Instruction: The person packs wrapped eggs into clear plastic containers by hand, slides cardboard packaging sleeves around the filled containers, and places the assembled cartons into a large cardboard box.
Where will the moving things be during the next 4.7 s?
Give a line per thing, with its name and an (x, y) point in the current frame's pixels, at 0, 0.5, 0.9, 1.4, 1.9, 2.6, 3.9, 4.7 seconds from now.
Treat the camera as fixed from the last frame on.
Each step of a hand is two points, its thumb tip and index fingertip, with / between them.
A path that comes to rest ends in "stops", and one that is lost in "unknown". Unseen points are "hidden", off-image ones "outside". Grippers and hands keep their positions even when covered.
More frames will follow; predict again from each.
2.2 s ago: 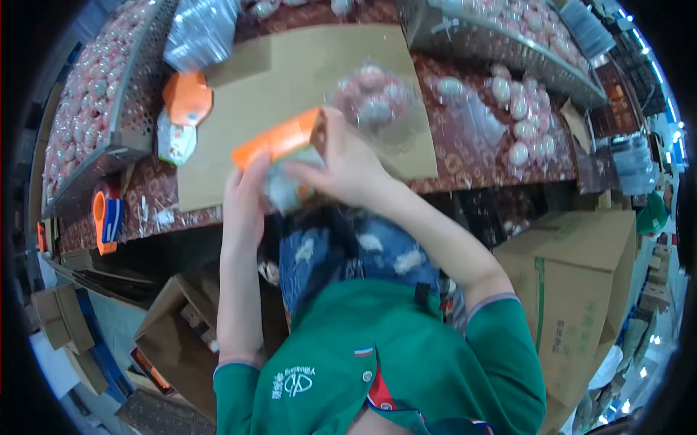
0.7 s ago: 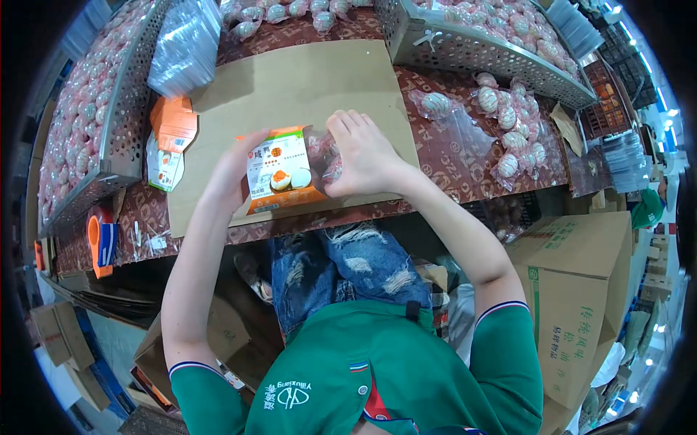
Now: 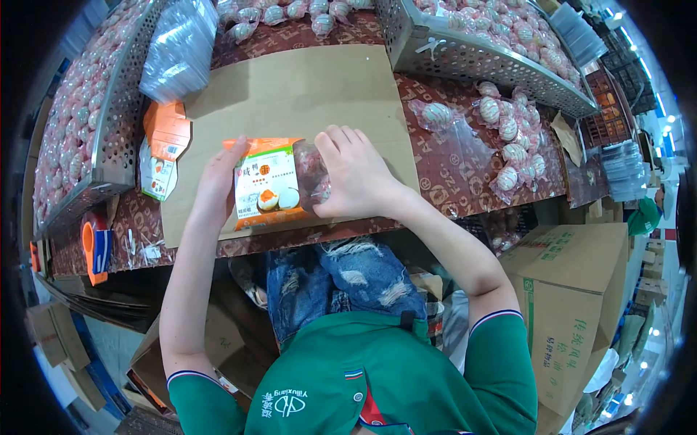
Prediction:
orange and white cardboard sleeve: (268, 183) (270, 178) (256, 185) (264, 191) (254, 192) (253, 197) (296, 196) (296, 200)
clear plastic container filled with eggs: (311, 174) (312, 176) (331, 163) (316, 190) (301, 191) (299, 192) (302, 199) (304, 209)
left hand: (240, 139)/(256, 146) (251, 145)/(263, 150) (231, 155)/(247, 155) (255, 150)/(264, 152) (241, 153)/(252, 156) (243, 165)/(225, 155) (280, 236)/(233, 163) (276, 235)/(233, 177)
right hand: (320, 200)/(318, 143) (320, 197)/(325, 144) (341, 182)/(355, 131) (326, 204)/(322, 154) (301, 205)/(309, 148) (286, 188)/(313, 151) (322, 195)/(317, 155) (323, 204)/(323, 166)

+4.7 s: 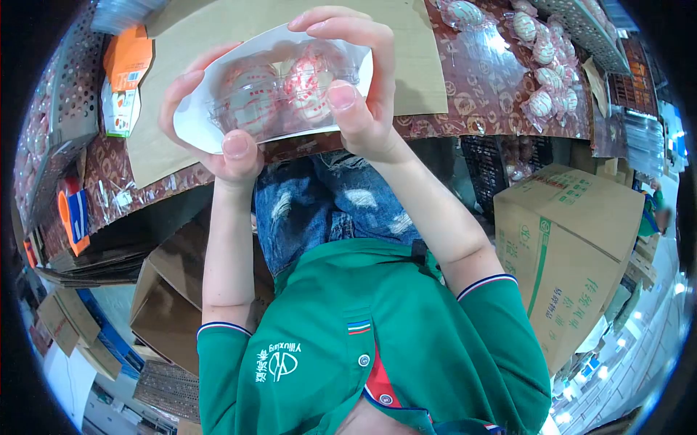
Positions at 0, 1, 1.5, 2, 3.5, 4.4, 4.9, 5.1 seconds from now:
orange and white cardboard sleeve: (272, 89) (277, 86) (279, 85) (278, 88) (144, 343) hidden hidden hidden
clear plastic container filled with eggs: (279, 91) (279, 86) (279, 85) (279, 85) (143, 339) hidden hidden hidden
large open cardboard box: (196, 299) (196, 299) (196, 299) (196, 299) (196, 299) (227, 307) (214, 305) (207, 312)
left hand: (239, 147)/(177, 74) (236, 115)/(207, 65) (245, 125)/(212, 68) (296, 129)/(263, 79) (151, 345)/(144, 358) (281, 290)/(288, 292) (252, 299)/(255, 298) (239, 304)/(241, 304)
right hand: (316, 94)/(317, 34) (316, 88)/(312, 40) (314, 86)/(310, 40) (323, 78)/(312, 38) (196, 166)/(193, 163) (194, 168)/(190, 166) outside/(197, 419) unknown

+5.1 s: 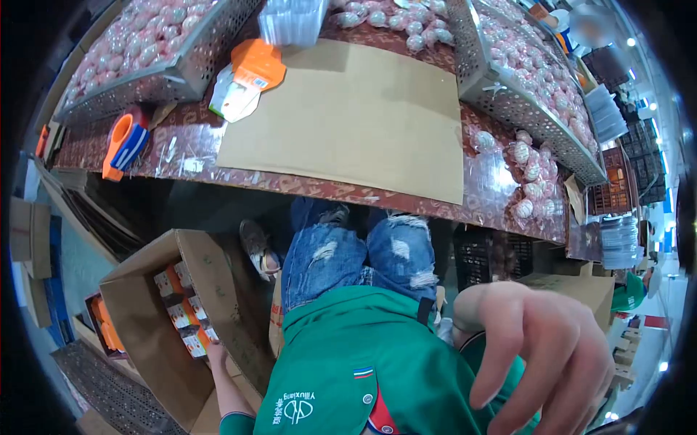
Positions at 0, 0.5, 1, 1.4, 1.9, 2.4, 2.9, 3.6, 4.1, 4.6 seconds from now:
open clear plastic clamshell container: hidden hidden hidden hidden hidden hidden hidden (436, 111) (451, 121) (451, 122)
egg in red-printed wrapper: (484, 141) (484, 141) (484, 141) (484, 141) (484, 141) (484, 141) (484, 141) (484, 141) (484, 141) (545, 209)
large open cardboard box: (180, 326) (194, 327) (226, 262) stops
left hand: (217, 334)/(218, 336) (181, 249)/(179, 245) (588, 417)/(586, 406) (498, 340)/(508, 325) (400, 106)/(408, 94) (323, 20)/(322, 16) outside (422, 167)/(425, 153) (425, 132)/(431, 115) (429, 133)/(432, 119)
right hand: outside (627, 362)/(619, 371) (445, 190)/(446, 179) (433, 185)/(437, 182) stops

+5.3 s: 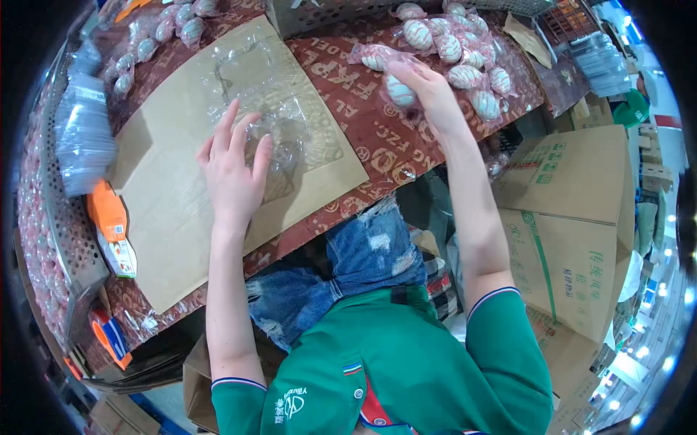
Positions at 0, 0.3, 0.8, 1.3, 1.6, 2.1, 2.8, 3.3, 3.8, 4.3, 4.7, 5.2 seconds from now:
open clear plastic clamshell container: (257, 109) (251, 115) (249, 114) (251, 107) (249, 114) (249, 114) (249, 114) (227, 145) (224, 138) (201, 119) (237, 109) (245, 95)
egg in red-printed wrapper: (400, 89) (398, 67) (401, 87) (295, 156) (293, 159) (285, 164) (279, 151) (279, 150) (264, 158) (245, 149) (291, 134) (301, 129)
egg in red-printed wrapper: (376, 57) (374, 60) (390, 69) (275, 118) (272, 121) (260, 114) (241, 92) (249, 125) (252, 134) (237, 131) (281, 118) (292, 110)
egg in red-printed wrapper: (192, 30) (192, 30) (192, 30) (192, 30) (192, 30) (192, 30) (192, 30) (192, 30) (192, 30) (192, 30) (192, 30) (179, 46)
left hand: (266, 141)/(255, 118) (261, 145)/(252, 121) (262, 146)/(252, 121) (257, 141)/(252, 120) (250, 125)/(250, 102) (267, 109)/(269, 109) (234, 77)/(242, 78) (256, 127)/(255, 112) (276, 161)/(247, 112) (255, 166)/(223, 111) (163, 111)/(168, 82) (190, 46)/(181, 40)
right hand: (391, 67)/(383, 73) (375, 75)/(387, 56) (386, 101)/(387, 81) (289, 184)/(277, 153) (287, 187)/(274, 159) (277, 180)/(270, 156) (281, 169)/(278, 134) (283, 166)/(276, 138) (266, 179)/(272, 144) (230, 161)/(234, 104) (277, 146)/(275, 101) (287, 141)/(288, 93)

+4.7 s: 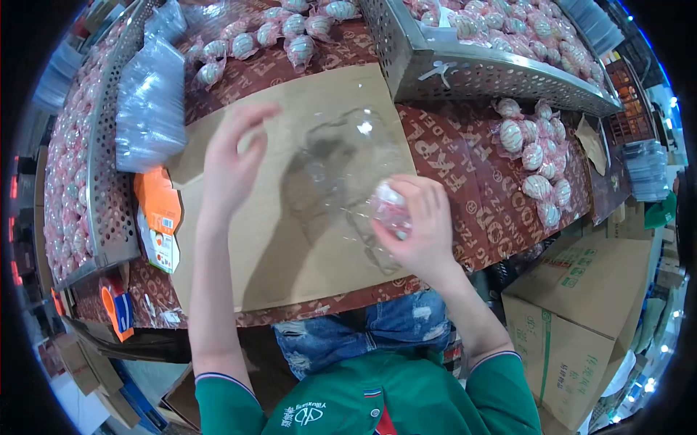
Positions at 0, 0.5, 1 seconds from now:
open clear plastic clamshell container: (359, 185) (368, 170) (384, 164)
egg in red-printed wrapper: (389, 198) (399, 192) (404, 189)
egg in red-printed wrapper: (300, 50) (284, 61) (340, 10)
left hand: (265, 139)/(279, 110) (297, 67)/(287, 54) (355, 13)/(338, 7)
right hand: (376, 222)/(392, 184) (385, 219)/(405, 180) (388, 220)/(409, 179)

